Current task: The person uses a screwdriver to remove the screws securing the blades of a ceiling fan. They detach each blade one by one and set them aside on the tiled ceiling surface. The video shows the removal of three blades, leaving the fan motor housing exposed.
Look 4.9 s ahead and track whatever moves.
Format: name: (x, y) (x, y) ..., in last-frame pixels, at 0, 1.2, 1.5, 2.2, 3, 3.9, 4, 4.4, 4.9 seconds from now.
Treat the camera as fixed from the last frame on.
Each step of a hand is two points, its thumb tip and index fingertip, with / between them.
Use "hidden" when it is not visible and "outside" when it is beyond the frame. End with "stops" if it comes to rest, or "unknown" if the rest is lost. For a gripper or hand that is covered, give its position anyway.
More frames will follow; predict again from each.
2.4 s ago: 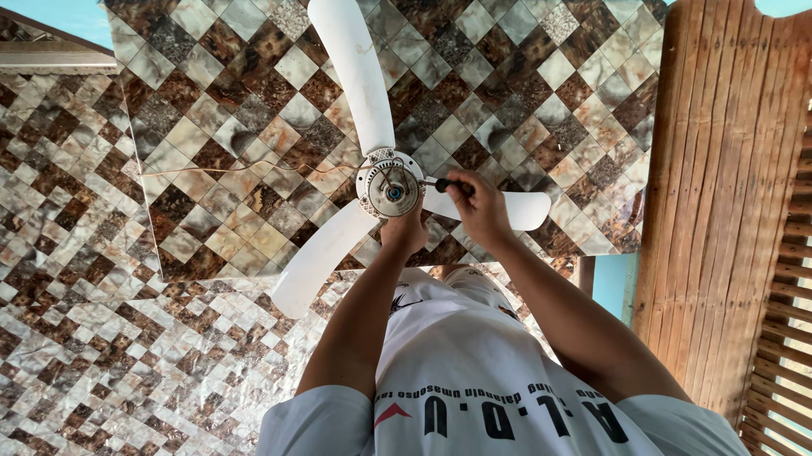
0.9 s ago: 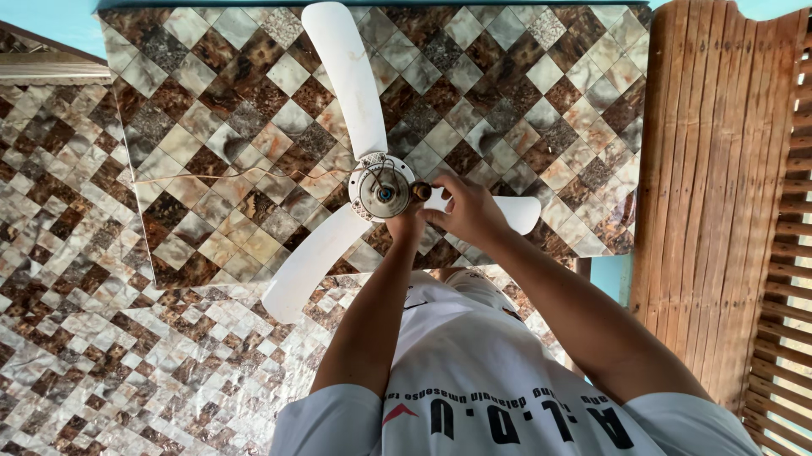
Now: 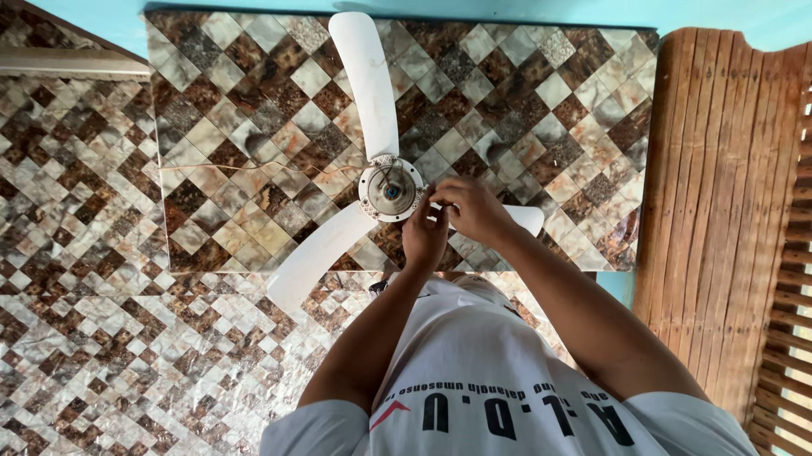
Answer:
black-handled screwdriver: (434, 198) (433, 202) (432, 204) (432, 200) (443, 203) (468, 194) (468, 195) (475, 195) (537, 198)
white ceiling fan with motor housing: (391, 189) (390, 193) (393, 193) (389, 191) (392, 194) (384, 183) (384, 183) (383, 177) (377, 163)
white fan blade: (488, 218) (488, 218) (488, 218) (488, 218) (488, 218) (476, 209) (475, 209) (471, 204) (469, 175)
left hand: (444, 208)/(436, 194) (439, 215)/(424, 192) (440, 212)/(430, 192) (436, 207)/(421, 167) (440, 217)/(428, 186) (415, 196)/(412, 189) (412, 193)/(408, 193) (413, 191)/(408, 192) (491, 176)/(491, 172)
right hand: (444, 210)/(433, 196) (432, 217)/(441, 196) (432, 218)/(436, 192) (436, 215)/(438, 191) (438, 212)/(445, 190) (473, 208)/(480, 190) (473, 209)/(480, 191) (480, 207)/(487, 191) (565, 187)/(561, 189)

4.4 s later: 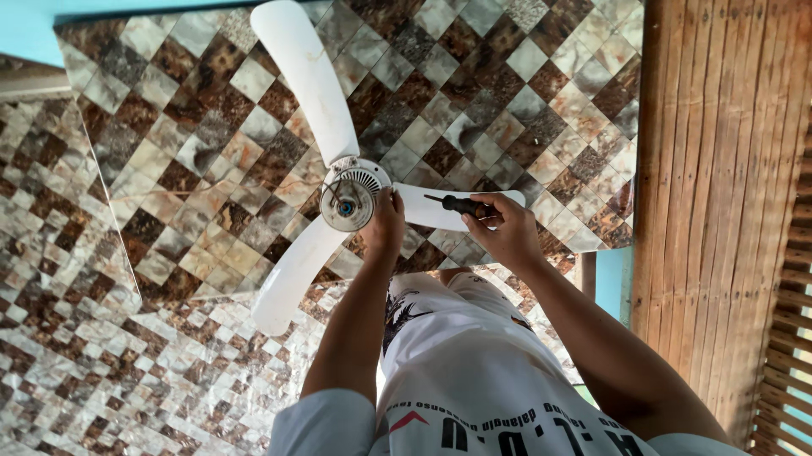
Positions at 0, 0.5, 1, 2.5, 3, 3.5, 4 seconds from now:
black-handled screwdriver: (459, 204) (529, 194) (556, 208) (532, 236) (527, 228) (508, 203) (478, 216)
white ceiling fan with motor housing: (357, 193) (347, 178) (347, 178) (347, 178) (347, 178) (355, 174) (347, 198)
white fan blade: (457, 212) (450, 182) (450, 182) (493, 174) (488, 170) (504, 186) (508, 186)
left hand: (394, 193)/(389, 194) (478, 167)/(477, 162) (498, 147)/(493, 143) (424, 252)/(421, 242) (439, 255)/(435, 246) (357, 198)/(315, 188) (358, 200)/(346, 189)
right hand: (466, 218)/(472, 198) (558, 180)/(554, 181) (581, 190)/(568, 193) (475, 201)/(512, 178) (474, 186)/(511, 170) (495, 200)/(511, 174) (465, 217)/(469, 208)

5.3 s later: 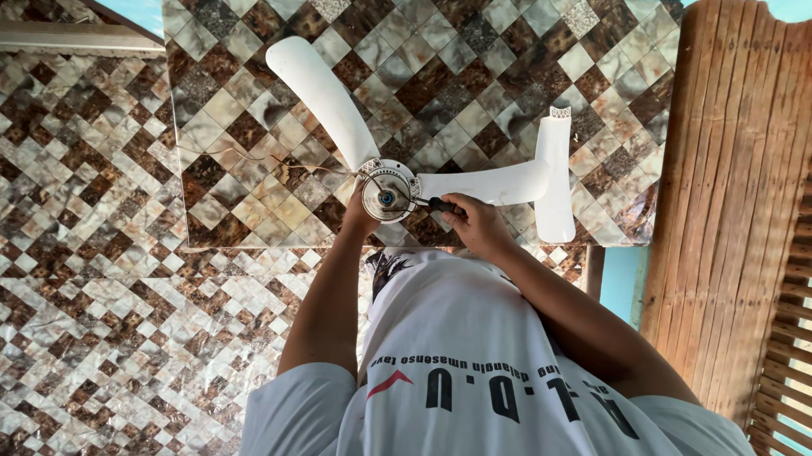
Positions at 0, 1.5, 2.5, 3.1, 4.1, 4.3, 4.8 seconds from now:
black-handled screwdriver: (439, 204) (425, 199) (435, 223) (431, 225) stops
white ceiling fan with motor housing: (387, 190) (386, 185) (385, 215) (386, 213) (384, 214) (385, 214) (391, 218)
left hand: (390, 201)/(384, 177) (389, 199)/(392, 184) (428, 235)/(427, 208) (428, 232)/(422, 209) (435, 235)/(426, 208) stops
right hand: (444, 215)/(445, 199) (430, 210)/(441, 196) (439, 233)/(431, 218) (433, 239)/(435, 223) (434, 234)/(434, 224) (434, 244)/(435, 224) (437, 237)/(439, 225)

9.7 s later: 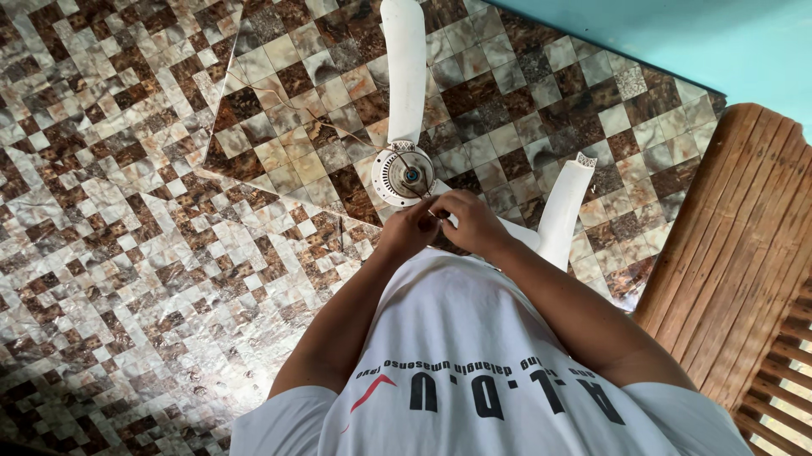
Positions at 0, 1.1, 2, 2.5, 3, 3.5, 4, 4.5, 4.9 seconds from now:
black-handled screwdriver: (438, 213) (438, 216) (450, 198) (492, 200) (540, 207) (565, 214) (516, 206) (452, 205) (452, 202)
left hand: (437, 226)/(437, 196) (437, 226)/(434, 200) (412, 228)/(407, 220) (431, 190)/(438, 195) (474, 181)/(472, 178) (480, 176)/(475, 175) (445, 218)/(442, 208) (407, 235)/(417, 206) (412, 237)/(419, 206)
right hand: (438, 224)/(436, 208) (440, 227)/(436, 209) (456, 212)/(462, 195) (501, 219)/(513, 205) (540, 225)/(556, 213) (567, 236)/(582, 223) (510, 211)/(521, 202) (452, 215)/(464, 203) (456, 214)/(466, 202)

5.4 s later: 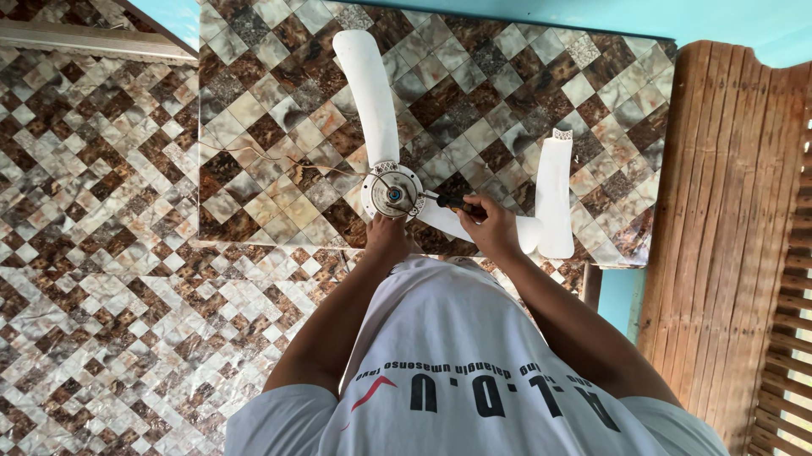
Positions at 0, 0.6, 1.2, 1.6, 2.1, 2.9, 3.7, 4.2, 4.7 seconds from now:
black-handled screwdriver: (453, 203) (456, 206) (451, 202) (437, 193) (428, 203) (419, 201) (407, 223) (429, 202) (426, 196)
white ceiling fan with motor housing: (392, 194) (395, 193) (392, 192) (392, 191) (381, 197) (367, 193) (383, 196) stops
left hand: (411, 235)/(408, 208) (411, 235)/(406, 206) (409, 236)/(404, 207) (407, 234)/(399, 201) (389, 201)/(390, 199) (380, 207)/(371, 194) (385, 208)/(381, 198) (366, 223)/(355, 202) (425, 210)/(423, 189)
right hand: (459, 214)/(467, 200) (462, 214)/(469, 200) (459, 211)/(467, 198) (432, 200)/(446, 187) (430, 218)/(437, 210) (421, 207)/(441, 217) (409, 231)/(409, 219) (433, 214)/(428, 195) (434, 210)/(436, 188)

